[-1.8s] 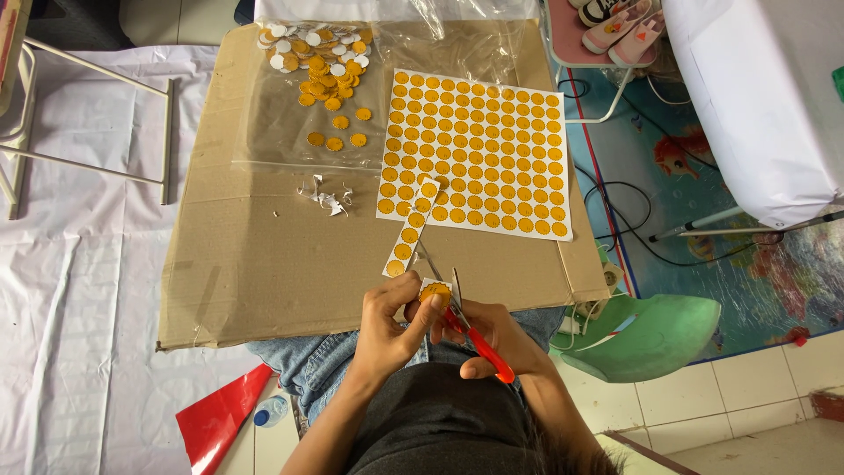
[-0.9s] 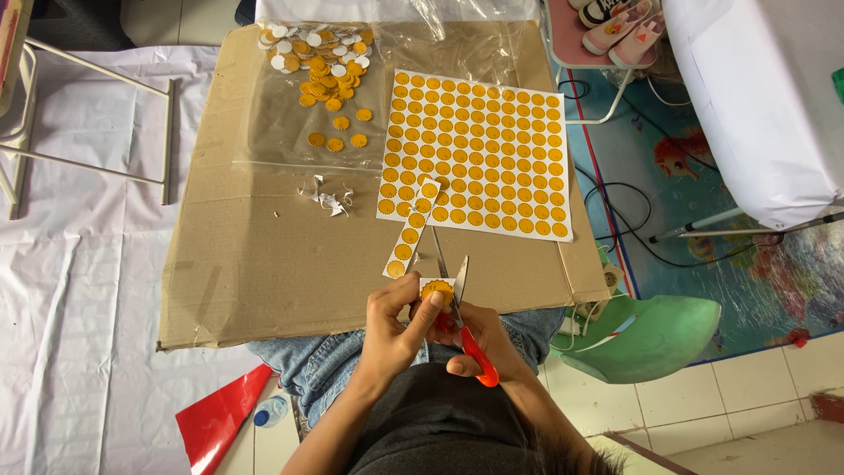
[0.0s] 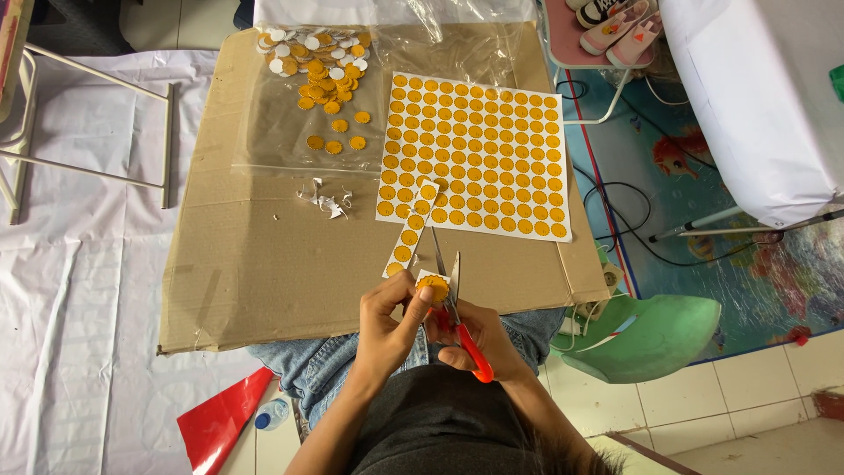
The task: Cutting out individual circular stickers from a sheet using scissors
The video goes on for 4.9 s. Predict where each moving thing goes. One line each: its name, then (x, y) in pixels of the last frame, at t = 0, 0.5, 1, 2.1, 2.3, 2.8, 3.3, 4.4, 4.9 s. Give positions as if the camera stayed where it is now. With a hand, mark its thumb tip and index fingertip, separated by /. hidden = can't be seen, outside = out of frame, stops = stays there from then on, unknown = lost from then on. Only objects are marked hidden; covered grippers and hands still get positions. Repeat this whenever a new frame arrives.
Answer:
left hand: (432, 287)/(420, 319) (423, 282)/(419, 312) (435, 290)/(411, 316) (445, 298)/(423, 326) (440, 297)/(414, 325) (442, 302)/(418, 326) (439, 296)/(422, 324) (440, 297)/(427, 319) (432, 293)/(429, 313)
right hand: (428, 357)/(427, 330) (425, 361)/(426, 336) (429, 353)/(423, 318) (459, 378)/(422, 327) (458, 377)/(430, 331) (457, 383)/(435, 333) (448, 376)/(434, 337) (429, 372)/(425, 331) (441, 365)/(437, 328)

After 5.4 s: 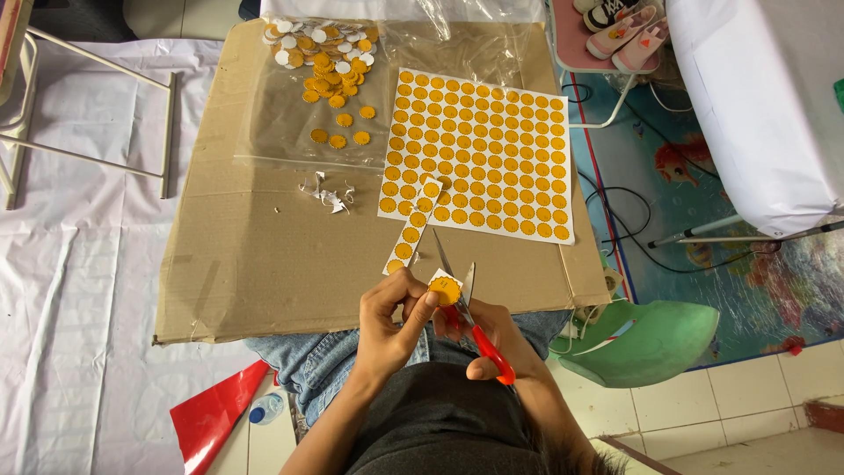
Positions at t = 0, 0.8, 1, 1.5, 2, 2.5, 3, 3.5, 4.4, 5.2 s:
left hand: (440, 293)/(429, 316) (439, 293)/(435, 319) (445, 295)/(438, 319) (441, 293)/(443, 311) (430, 283)/(426, 296) (431, 286)/(425, 298) (429, 285)/(424, 298) (432, 285)/(427, 299) (440, 290)/(436, 303) (430, 286)/(426, 300)
right hand: (465, 382)/(442, 329) (449, 364)/(446, 333) (445, 364)/(442, 328) (442, 353)/(437, 328) (452, 373)/(439, 331) (453, 370)/(445, 333) (453, 368)/(449, 339) (455, 368)/(450, 342) (443, 361)/(445, 337) (468, 378)/(441, 337)

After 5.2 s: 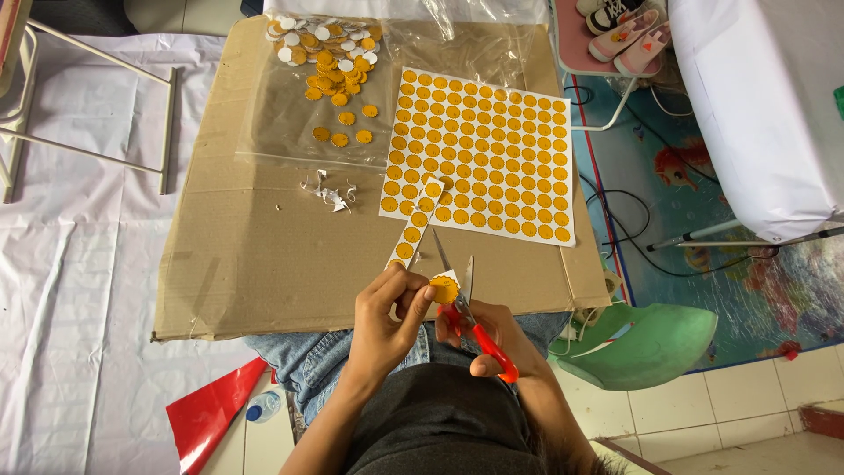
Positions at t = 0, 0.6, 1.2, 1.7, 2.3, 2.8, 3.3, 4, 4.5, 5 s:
single round yellow sticker: (443, 289) (445, 296) (447, 300) (447, 300) (447, 297) (451, 292) (454, 291) (451, 284) (456, 277) (449, 280)
left hand: (434, 286)/(429, 299) (434, 292)/(430, 308) (439, 297)/(431, 311) (438, 297)/(431, 312) (440, 293)/(432, 309) (443, 291)/(433, 308) (446, 293)/(436, 309) (441, 287)/(439, 300) (446, 289)/(449, 300) (448, 292)/(445, 311)
right hand: (471, 379)/(443, 337) (473, 383)/(451, 338) (474, 381)/(458, 342) (472, 382)/(462, 346) (469, 376)/(460, 342) (463, 367)/(454, 334) (463, 363)/(454, 333) (457, 355)/(455, 328) (458, 349)/(456, 324) (453, 348)/(451, 323)

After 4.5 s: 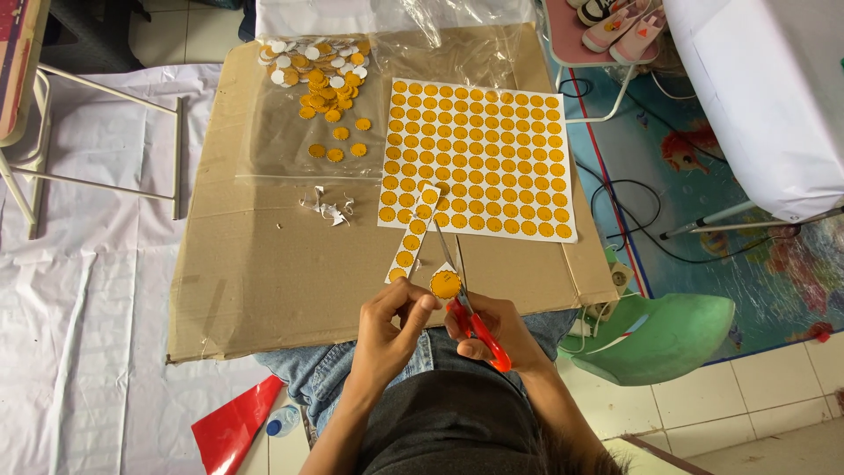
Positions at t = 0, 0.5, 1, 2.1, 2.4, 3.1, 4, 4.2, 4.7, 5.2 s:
red-handled scissors: (467, 306) (462, 308) (462, 309) (472, 317) (474, 318) (474, 316) (475, 321) stops
left hand: (434, 296)/(439, 307) (438, 298)/(438, 318) (440, 304)/(430, 321) (446, 290)/(427, 318) (450, 294)/(430, 325) (446, 296)/(430, 323) (443, 299)/(429, 326) (443, 298)/(429, 326) (445, 300)/(429, 326) (442, 305)/(425, 335)
right hand: (453, 354)/(451, 330) (447, 354)/(445, 329) (458, 357)/(438, 318) (476, 377)/(447, 333) (478, 377)/(446, 327) (480, 376)/(449, 329) (482, 380)/(448, 332) (480, 379)/(448, 330) (477, 375)/(449, 333) (480, 383)/(445, 332)

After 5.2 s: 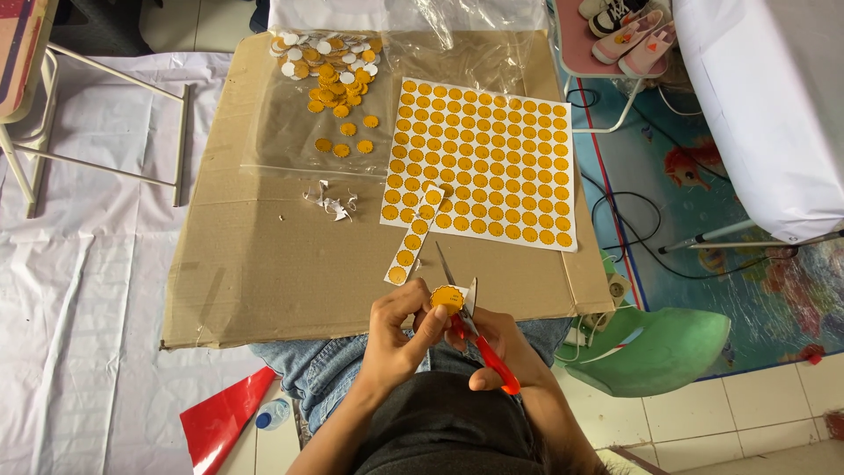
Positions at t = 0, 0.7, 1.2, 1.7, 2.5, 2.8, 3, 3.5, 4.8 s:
single round yellow sticker: (447, 300) (450, 297) (456, 298) (455, 298) (437, 293) (430, 295) (429, 296) (441, 291) (442, 305)
left hand: (444, 306)/(425, 335) (449, 304)/(437, 333) (458, 310)/(471, 324) (459, 310)/(470, 324) (444, 302)/(425, 314) (445, 296)/(433, 310) (446, 298)/(436, 313) (449, 300)/(427, 321) (450, 311)/(416, 334)
right hand: (478, 385)/(444, 333) (473, 379)/(449, 336) (472, 371)/(458, 337) (468, 369)/(451, 330) (450, 368)/(437, 334) (444, 368)/(428, 318) (442, 369)/(432, 326) (454, 376)/(442, 342) (471, 392)/(455, 352)

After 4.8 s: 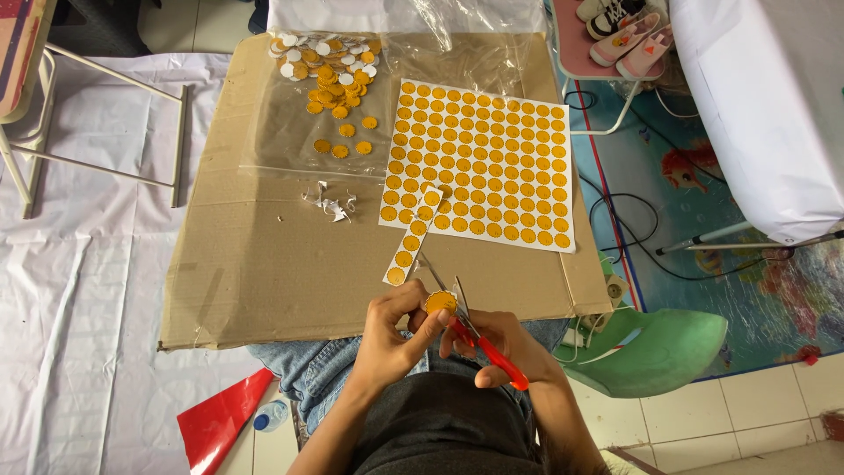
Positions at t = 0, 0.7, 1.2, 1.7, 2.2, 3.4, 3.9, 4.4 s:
right hand: (470, 392)/(454, 352) (470, 391)/(447, 346) (456, 378)/(440, 335) (456, 375)/(437, 332) (454, 376)/(439, 338) (465, 379)/(431, 335) stops

